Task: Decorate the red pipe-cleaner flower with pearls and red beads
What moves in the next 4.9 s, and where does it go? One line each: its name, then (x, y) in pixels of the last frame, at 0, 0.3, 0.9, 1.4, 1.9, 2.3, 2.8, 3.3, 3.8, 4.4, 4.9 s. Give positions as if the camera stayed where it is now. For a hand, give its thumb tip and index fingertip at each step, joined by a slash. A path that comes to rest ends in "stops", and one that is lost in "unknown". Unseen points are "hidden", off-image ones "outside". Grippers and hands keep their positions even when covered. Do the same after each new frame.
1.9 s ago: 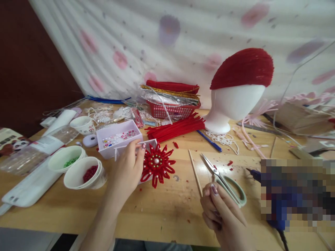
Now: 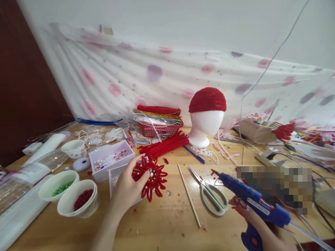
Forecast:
blue hot glue gun: (236, 193) (225, 193) (189, 177) (189, 176) (189, 176) (191, 177) (191, 177) (192, 178) (196, 179) (230, 185) (232, 191)
left hand: (147, 168)/(143, 156) (149, 170)/(146, 163) (143, 169)/(143, 161) (143, 169)/(143, 161) (143, 170)/(144, 161) (143, 171)/(144, 161) (143, 171)/(144, 161) (143, 171)/(144, 161) (144, 170)/(143, 160) (146, 170)/(142, 161) (146, 169)/(140, 160)

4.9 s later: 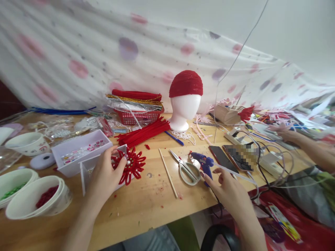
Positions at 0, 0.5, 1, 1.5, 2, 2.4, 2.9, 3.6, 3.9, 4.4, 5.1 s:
thin white pick: hidden hidden (159, 194) (147, 193) (152, 188) (153, 184) (158, 167) (147, 151) stops
left hand: (125, 156)/(119, 147) (165, 193)/(167, 183) (150, 188)/(153, 186) (150, 190)/(151, 185) (146, 186)/(143, 178) (144, 182)/(141, 178) (110, 168)/(109, 161) (114, 163)/(115, 156) (115, 164)/(117, 156) stops
right hand: (203, 172)/(212, 175) (176, 197)/(176, 207) (168, 199)/(162, 201) (164, 196)/(160, 201) (169, 192)/(165, 197) (170, 190)/(160, 190) (172, 174)/(164, 172) (153, 152)/(149, 152) stops

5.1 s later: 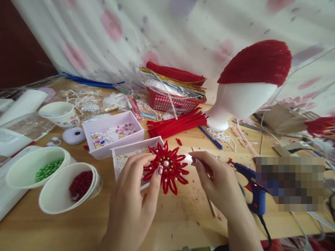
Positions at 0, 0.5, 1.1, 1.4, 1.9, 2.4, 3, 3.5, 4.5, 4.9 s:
left hand: (153, 170)/(157, 160) (154, 171)/(159, 161) (153, 171)/(159, 162) (152, 172)/(158, 161) (145, 170)/(153, 159) (144, 169)/(151, 157) (144, 170)/(151, 160) (144, 170)/(153, 161) (143, 171)/(153, 165) (142, 171)/(153, 166)
right hand: (197, 161)/(189, 159) (191, 157)/(183, 154) (195, 160)/(177, 147) (197, 162)/(178, 148) (205, 168)/(186, 154) (198, 163)/(182, 149) (198, 163)/(182, 149) (198, 161)/(181, 149) (200, 163)/(183, 150) (198, 159)/(180, 147)

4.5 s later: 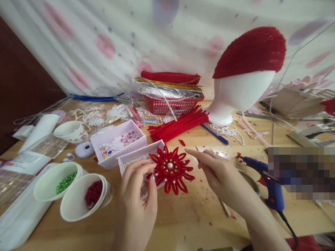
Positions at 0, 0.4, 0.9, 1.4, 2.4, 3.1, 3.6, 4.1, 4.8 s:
left hand: (147, 176)/(156, 169) (147, 175)/(156, 170) (157, 146)/(162, 140) (169, 140)/(165, 133) (180, 148)/(177, 142) (185, 151)/(183, 145) (182, 149)/(179, 143) (179, 147)/(177, 141) (179, 146)/(176, 140)
right hand: (203, 162)/(185, 151) (201, 158)/(182, 148) (198, 157)/(180, 147) (200, 157)/(183, 148) (202, 161)/(182, 151) (203, 163)/(182, 152) (207, 167)/(188, 156) (210, 171)/(191, 158) (202, 161)/(190, 157)

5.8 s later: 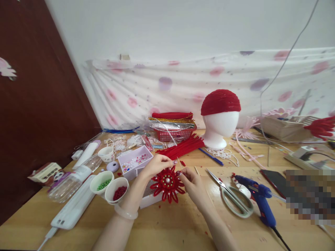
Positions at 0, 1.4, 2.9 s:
right hand: (176, 171)/(180, 179) (202, 187)/(197, 180) (202, 195)/(199, 193)

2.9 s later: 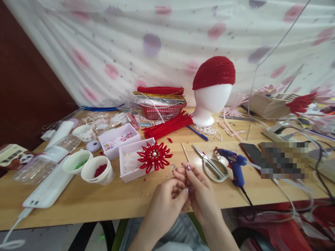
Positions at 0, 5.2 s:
blue hot glue gun: (234, 162) (178, 140)
left hand: (189, 188)/(188, 193) (150, 184)/(155, 179)
right hand: (185, 167)/(183, 165) (186, 141)/(196, 156)

